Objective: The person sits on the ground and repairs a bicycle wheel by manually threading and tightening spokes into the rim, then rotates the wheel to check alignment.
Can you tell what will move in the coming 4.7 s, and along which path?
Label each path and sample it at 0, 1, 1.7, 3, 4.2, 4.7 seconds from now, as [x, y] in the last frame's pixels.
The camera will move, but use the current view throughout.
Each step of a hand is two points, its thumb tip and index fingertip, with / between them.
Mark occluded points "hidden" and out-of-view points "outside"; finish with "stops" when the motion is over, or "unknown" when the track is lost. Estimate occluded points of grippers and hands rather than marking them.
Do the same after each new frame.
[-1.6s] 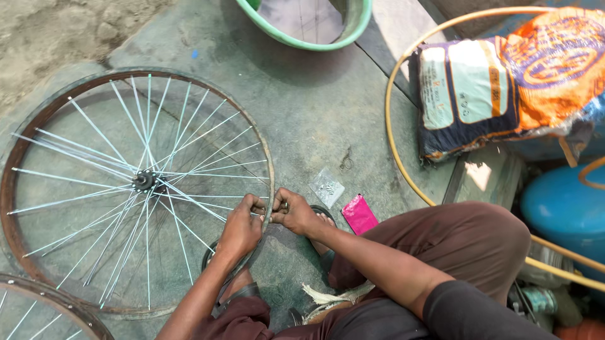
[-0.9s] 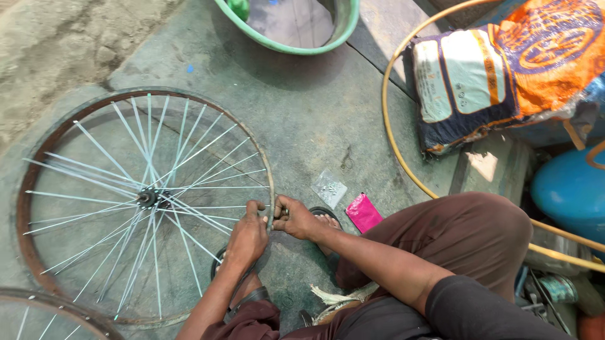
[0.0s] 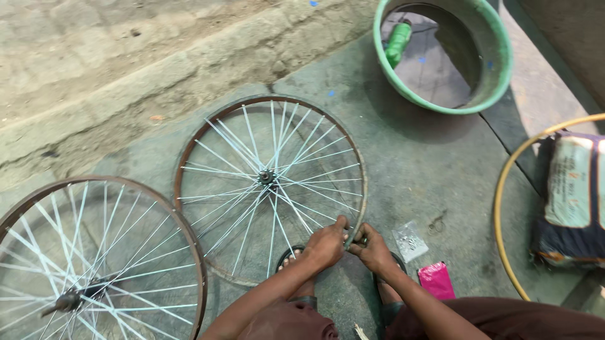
rusty bicycle wheel with loose silver spokes: [269, 187] [276, 189] [276, 189] [276, 189] [266, 176] [268, 173]
left hand: [344, 239]/[343, 227] [268, 259]/[262, 239] [450, 337]/[442, 298] [344, 316]/[321, 293] [326, 231]/[303, 225] [324, 227]/[313, 225]
right hand: [347, 248]/[357, 243] outside outside [398, 225]/[397, 223] [516, 185]/[518, 183] [412, 214]/[412, 210]

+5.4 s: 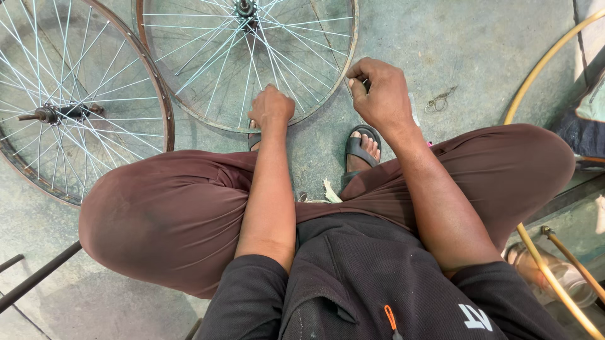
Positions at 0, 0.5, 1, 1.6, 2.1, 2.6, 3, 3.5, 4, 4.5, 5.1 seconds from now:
rusty bicycle wheel with loose silver spokes: [247, 28] [253, 25] outside outside outside [352, 5] [354, 1] [381, 12] [377, 4] stops
left hand: [284, 100]/[275, 94] [294, 99]/[290, 97] [360, 56]/[353, 60] [381, 52]/[371, 38] [384, 56]/[375, 42] [381, 56]/[371, 42] [375, 59]/[352, 33] [386, 63]/[384, 60] [388, 48]/[381, 54] [389, 47]/[386, 52] [399, 36]/[395, 47]
right hand: [353, 82]/[351, 74] [356, 80]/[349, 74] [402, 65]/[406, 58] [401, 72]/[411, 69] [404, 74]/[413, 72] [394, 75]/[412, 70] [385, 70]/[400, 62] [387, 69]/[393, 66] [399, 63]/[406, 61] [402, 64]/[428, 45] [400, 67]/[423, 50]

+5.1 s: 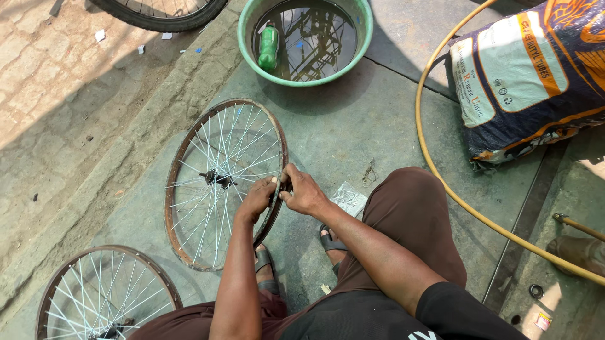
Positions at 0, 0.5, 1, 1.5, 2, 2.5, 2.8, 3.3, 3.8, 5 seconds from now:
left hand: [279, 178]/[283, 184] [281, 185]/[283, 186] [279, 184]/[280, 190] [277, 181]/[283, 189] [278, 179]/[283, 189] [279, 176]/[284, 186] [280, 177]/[286, 184] [278, 176]/[285, 185] [293, 213]/[288, 213] [246, 204]/[255, 207]
right hand: [281, 195]/[287, 180] [283, 190]/[287, 186] [281, 192]/[286, 186] [278, 193]/[282, 187] [280, 193]/[283, 184] [281, 193]/[284, 183] [281, 192]/[284, 181] [282, 191]/[287, 182] [285, 217]/[285, 208] [258, 221]/[253, 206]

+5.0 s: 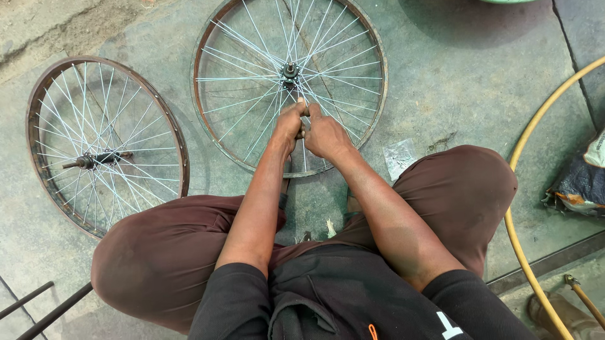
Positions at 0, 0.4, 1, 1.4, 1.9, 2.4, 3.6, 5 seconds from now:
rusty bicycle wheel with loose silver spokes: [290, 80] [286, 83] [280, 85] [276, 88] [281, 79] [280, 84] [294, 96] [275, 89]
left hand: [301, 101]/[308, 110] [301, 102]/[298, 104] [304, 97]/[303, 101] [271, 114]/[255, 107] [276, 126]/[272, 122] [280, 113]/[266, 99] [298, 123]/[300, 127] [305, 110]/[304, 120]
right hand: [311, 134]/[313, 113] [323, 128]/[323, 110] [324, 126]/[324, 113] [325, 127]/[323, 115] [315, 128]/[320, 122] [319, 133]/[322, 124] [315, 143]/[322, 149] [344, 148]/[349, 144]

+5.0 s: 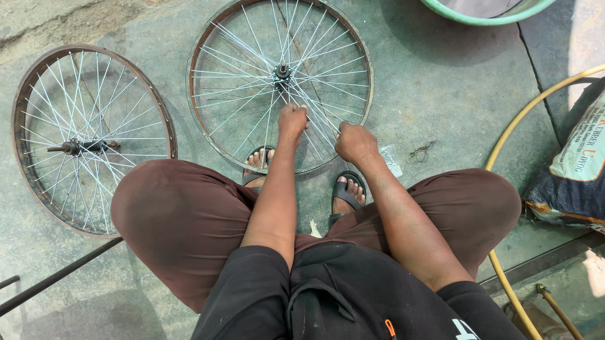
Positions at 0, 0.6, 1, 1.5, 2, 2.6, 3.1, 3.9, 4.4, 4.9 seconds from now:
rusty bicycle wheel with loose silver spokes: [281, 80] [289, 81] [280, 73] [285, 80] [296, 72] [336, 107] [336, 134] [334, 125] [329, 123] [324, 126]
small metal spoke nipple: hidden hidden hidden hidden [397, 126] [449, 163] [392, 187] [384, 185] hidden hidden
left hand: [305, 104]/[303, 113] [306, 125]/[293, 124] [313, 127]/[303, 126] [312, 143]/[305, 144] [328, 140]/[323, 143] [361, 132]/[356, 144] [368, 170]/[348, 168] [374, 182]/[374, 180] stops
right hand: [340, 136]/[344, 134] [380, 148]/[377, 143] [394, 166]/[399, 159] [388, 161]/[395, 159] [401, 124]/[400, 121] [452, 165]/[456, 166] [396, 188]/[401, 185] [388, 186]/[395, 193] [382, 185]/[396, 188] [377, 185]/[394, 186]

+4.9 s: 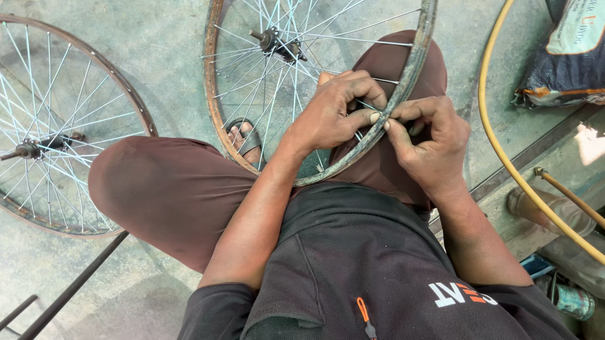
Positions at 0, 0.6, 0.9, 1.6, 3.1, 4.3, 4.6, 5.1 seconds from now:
rusty bicycle wheel with loose silver spokes: [307, 57] [316, 53] [318, 52] [319, 52] [312, 48] stops
left hand: [383, 117]/[379, 111] [382, 111]/[382, 94] [382, 109]/[381, 95] [384, 113]/[383, 98] [387, 116]/[385, 112] [386, 121]/[385, 114] stops
right hand: [387, 116]/[409, 113] [392, 120]/[419, 113] [395, 120]/[417, 117] [392, 119]/[418, 116] [395, 116]/[426, 114] [394, 118]/[425, 120] [393, 120]/[422, 121] [398, 120]/[419, 122]

